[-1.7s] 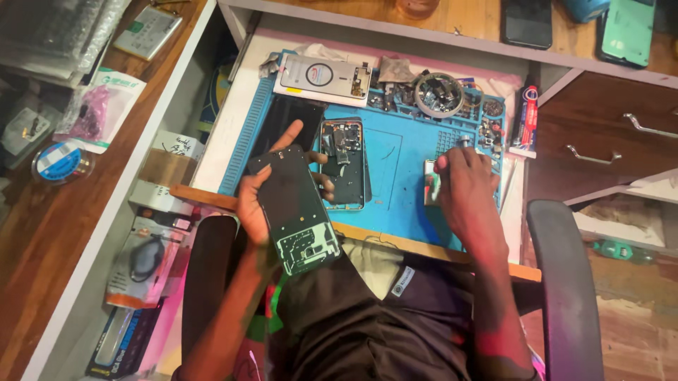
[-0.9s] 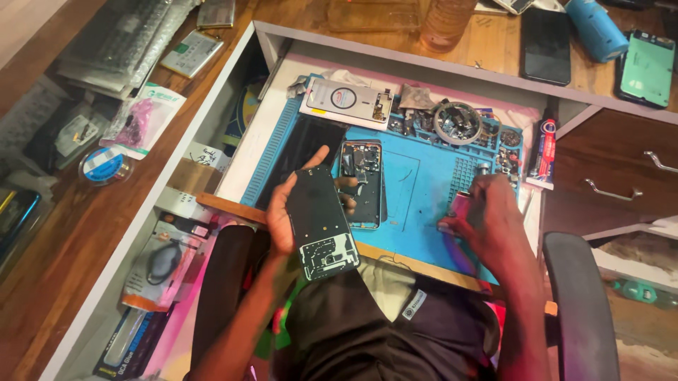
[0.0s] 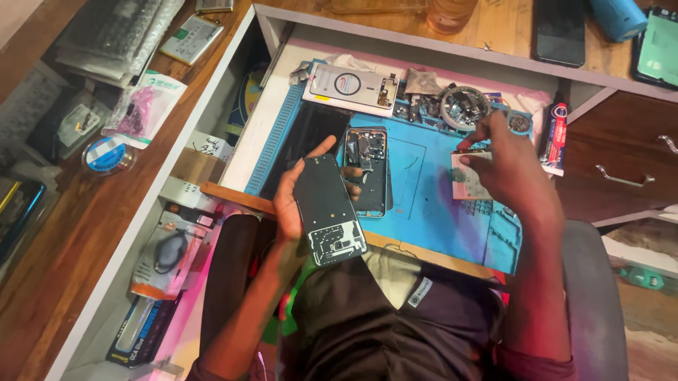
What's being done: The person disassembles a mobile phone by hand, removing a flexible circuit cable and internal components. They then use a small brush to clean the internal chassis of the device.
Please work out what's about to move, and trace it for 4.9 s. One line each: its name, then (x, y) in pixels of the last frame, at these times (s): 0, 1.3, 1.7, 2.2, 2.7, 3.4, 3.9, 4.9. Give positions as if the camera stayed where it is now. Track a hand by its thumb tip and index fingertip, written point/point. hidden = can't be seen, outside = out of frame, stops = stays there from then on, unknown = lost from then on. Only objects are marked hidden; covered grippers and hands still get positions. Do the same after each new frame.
small flat grey metal piece: hidden hidden hidden hidden hidden hidden (456, 197) (441, 218)
right hand: (467, 158)/(485, 131) (439, 215)/(447, 208) (449, 215)/(462, 203) (444, 212)/(451, 201) (453, 219)/(469, 200) (442, 216)/(434, 200) (459, 208)/(462, 191) (468, 229)/(480, 202)

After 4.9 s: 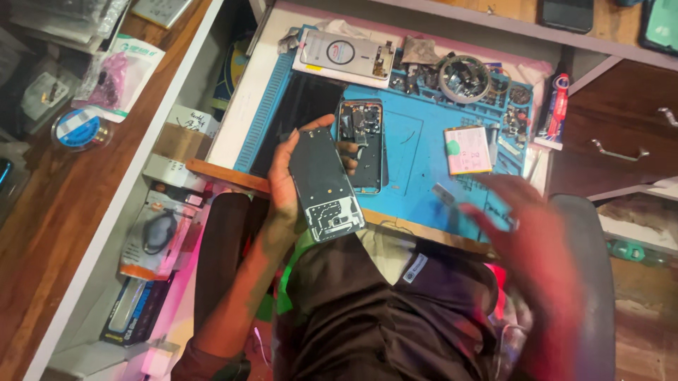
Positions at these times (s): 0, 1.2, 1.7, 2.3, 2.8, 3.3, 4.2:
black phone chassis with silver end: (325, 184) (325, 193) (367, 241) (370, 234) (381, 249) (379, 242) (382, 261)
brush with orange handle: hidden hidden (457, 227) (514, 211) (480, 262) (473, 262) (458, 274)
left hand: (290, 131)/(332, 117) (294, 132)/(346, 121) (322, 164)/(411, 160) (336, 157)/(417, 160) (365, 180)/(429, 180) (352, 181)/(424, 171) (358, 185)/(423, 178)
right hand: (468, 208)/(482, 180) (481, 235)/(481, 198) (459, 233)/(448, 202) (480, 211)/(482, 189) (418, 223)/(402, 187) (428, 229)/(401, 188) (418, 221)/(396, 189)

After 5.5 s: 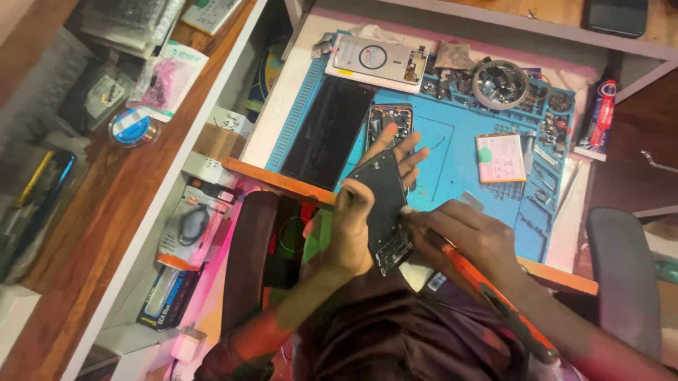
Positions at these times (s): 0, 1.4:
black phone chassis with silver end: (381, 212) (395, 262)
brush with orange handle: (471, 275) (496, 266)
left hand: (357, 190)/(396, 132) (362, 171)/(460, 200)
right hand: (420, 223)/(413, 207) (429, 253)/(407, 217)

